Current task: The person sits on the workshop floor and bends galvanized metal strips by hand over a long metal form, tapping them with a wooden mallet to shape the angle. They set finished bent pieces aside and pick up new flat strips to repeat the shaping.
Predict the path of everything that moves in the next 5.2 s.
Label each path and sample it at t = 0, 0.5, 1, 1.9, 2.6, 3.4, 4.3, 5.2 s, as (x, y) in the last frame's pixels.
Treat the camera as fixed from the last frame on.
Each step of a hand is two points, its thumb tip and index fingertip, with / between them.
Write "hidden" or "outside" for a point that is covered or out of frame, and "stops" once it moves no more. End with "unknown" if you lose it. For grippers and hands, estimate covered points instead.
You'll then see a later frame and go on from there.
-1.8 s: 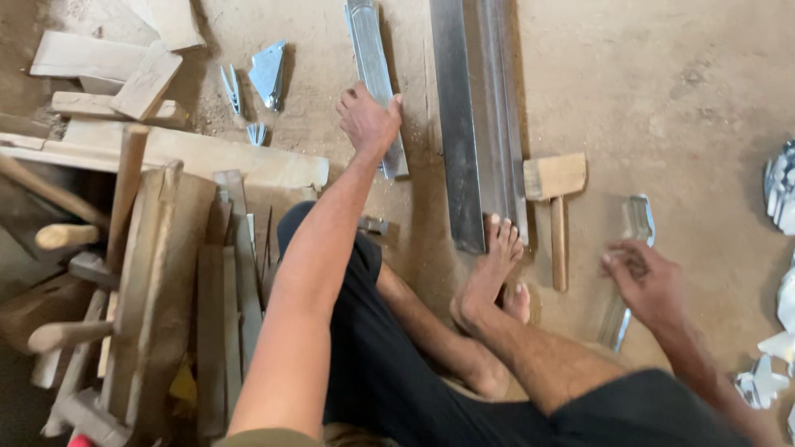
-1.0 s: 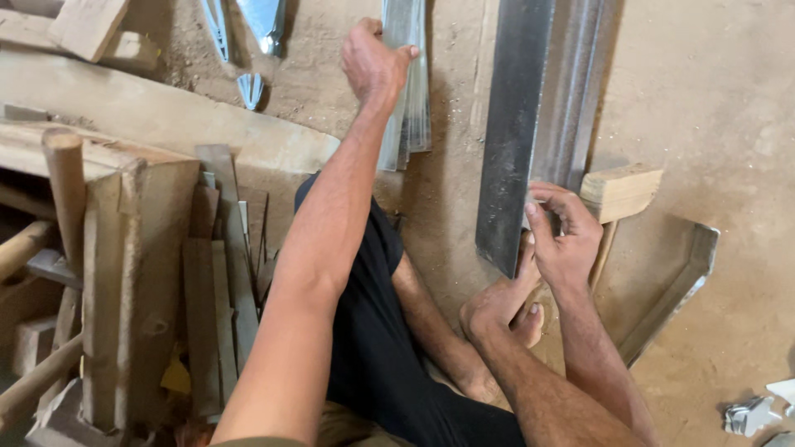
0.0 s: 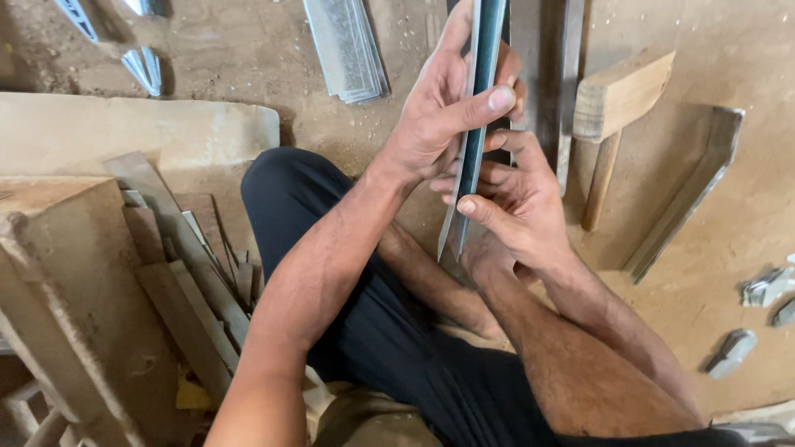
bunch of galvanized metal strips: (478, 99) (478, 126) (467, 139) (462, 140) (469, 144) (459, 147) (461, 5) (577, 118)
left hand: (505, 101)/outside (504, 110)/(507, 54) (488, 103)/(498, 84) (480, 104)/(500, 82) (484, 111)/(504, 84) (486, 103)/(506, 90) (514, 93)/outside (564, 157)/(592, 161)
right hand: (464, 202)/(481, 145) (465, 210)/(490, 135) (459, 213)/(482, 134) (456, 211)/(480, 136) (456, 203)/(481, 137) (450, 220)/(479, 138) (472, 175)/(491, 135) (506, 59)/(513, 40)

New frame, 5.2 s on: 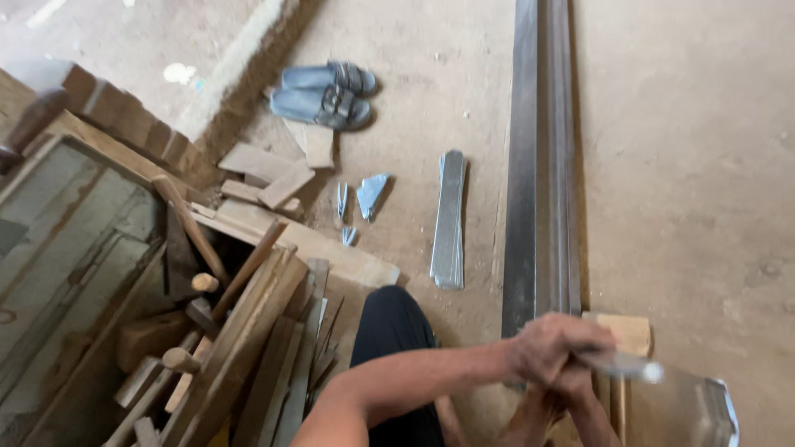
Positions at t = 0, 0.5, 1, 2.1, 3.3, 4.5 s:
bunch of galvanized metal strips: (609, 364) (548, 241) (498, 251) (525, 273) (521, 296) (524, 290)
wooden mallet: (620, 341) (620, 341) (620, 341) (620, 341) hidden (685, 369)
left hand: (593, 358)/(604, 342) (543, 277)/(515, 230) (504, 276)/(486, 246) (518, 335)/(514, 295) (520, 335)/(515, 294) (525, 342)/(512, 300)
right hand: (559, 333)/(564, 321) (537, 354)/(533, 345) (575, 346)/(580, 339) (535, 344)/(541, 345) outside (626, 425)/(633, 434)

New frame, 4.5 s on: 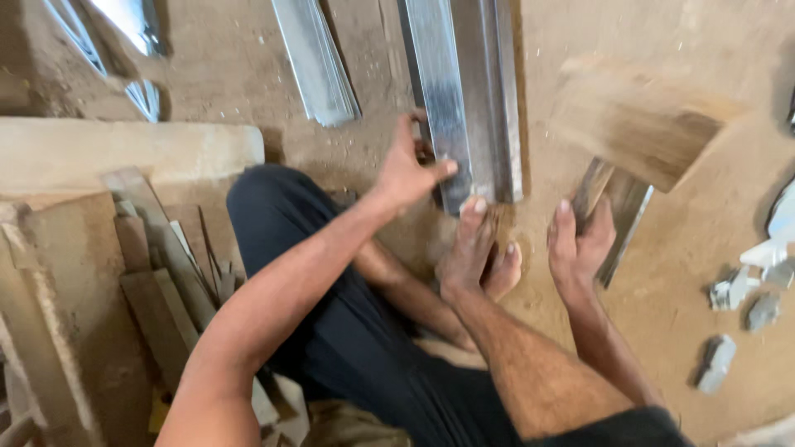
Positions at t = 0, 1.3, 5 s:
wooden mallet: (636, 134) (741, 57) (635, 93)
left hand: (452, 152)/(426, 99) outside outside
right hand: (565, 205)/(570, 208) outside/(703, 44) (587, 197)/(557, 203)

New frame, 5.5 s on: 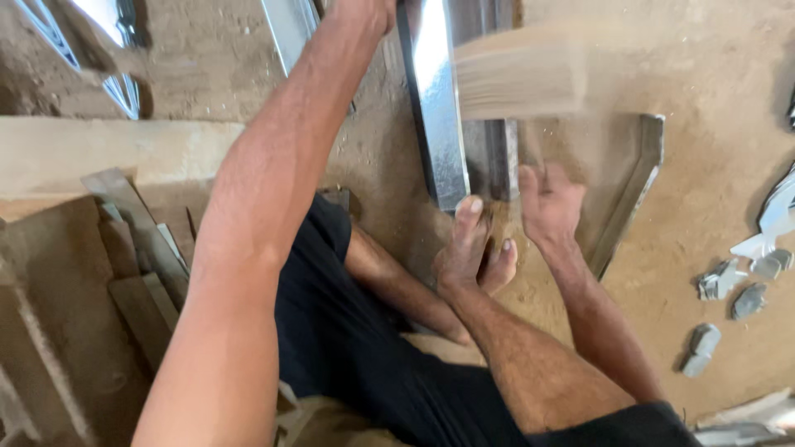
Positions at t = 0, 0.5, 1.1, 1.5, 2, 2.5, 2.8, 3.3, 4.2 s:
bunch of galvanized metal strips: (440, 88) (440, 84) (439, 78) (438, 68) (435, 70) (436, 67) (431, 66) (424, 57) (425, 52)
wooden mallet: (524, 81) (740, 140) (723, 30) outside outside outside outside (692, 39) (723, 228)
right hand: (585, 160)/(560, 173) (634, 152)/(588, 148) (610, 121)/(570, 123) (572, 72)/(552, 90) (567, 32)/(550, 76) (617, 15)/(574, 43) (608, 7)/(574, 33) (621, 176)/(599, 189) (664, 248)/(630, 238)

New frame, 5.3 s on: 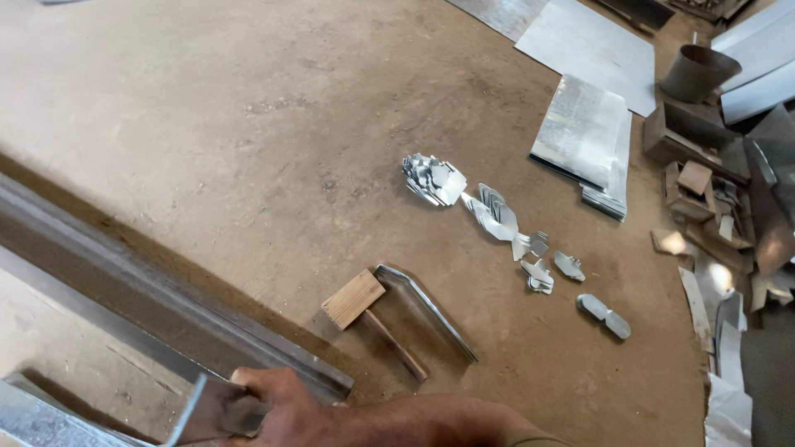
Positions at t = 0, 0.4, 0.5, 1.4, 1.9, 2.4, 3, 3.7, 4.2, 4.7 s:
bunch of galvanized metal strips: (202, 407) (251, 399) (253, 409) (243, 401) (122, 386) (201, 372) (221, 379) (235, 383) stops
wooden mallet: (360, 305) (360, 305) (360, 305) (360, 305) (360, 305) (371, 306) (489, 347) (382, 267) (361, 307) (231, 281)
left hand: (210, 388)/(210, 379) (254, 402)/(249, 389) (267, 409)/(259, 396) (269, 426)/(254, 416) (232, 419)/(196, 411) (262, 412)/(241, 398) (266, 409)/(243, 396) (284, 415)/(251, 407) (277, 410)/(254, 407) (168, 337)/(175, 348)
right hand: (236, 428)/(242, 407) (243, 424)/(258, 403) (238, 430)/(261, 408) (238, 426)/(250, 407) (348, 342)/(358, 308) (407, 374)/(405, 370) (426, 373)/(414, 365) (386, 351)/(389, 352) (373, 375)/(378, 370) (274, 313)/(272, 337)

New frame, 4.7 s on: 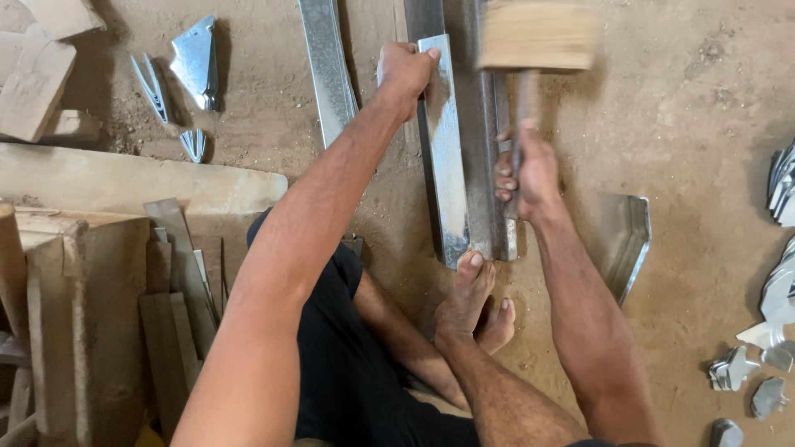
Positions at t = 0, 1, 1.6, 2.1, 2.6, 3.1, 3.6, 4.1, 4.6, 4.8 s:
bunch of galvanized metal strips: (445, 149) (444, 150) (444, 150) (444, 150) (445, 161) (445, 158) (449, 160) (448, 169) (445, 162) (446, 160)
wooden mallet: (534, 47) (684, 88) (759, 65) (729, 229) (727, 255) (511, 202) (597, 264) (728, 358) (536, 197) (703, 305)
left hand: (442, 45)/(436, 62) (438, 46)/(428, 62) (440, 41)/(432, 55) (439, 46)/(433, 57) (438, 57)/(431, 67) (441, 50)/(436, 57) (440, 73)/(434, 84) (445, 130)/(438, 140) stops
right hand: (535, 128)/(506, 145) (559, 107)/(541, 114) (686, 135)/(640, 124) (557, 178)/(559, 180) (629, 247)/(610, 241) (560, 279)/(559, 268) (640, 302)/(617, 288) (666, 346)/(627, 314) (586, 272)/(566, 274) (652, 316)/(599, 282)

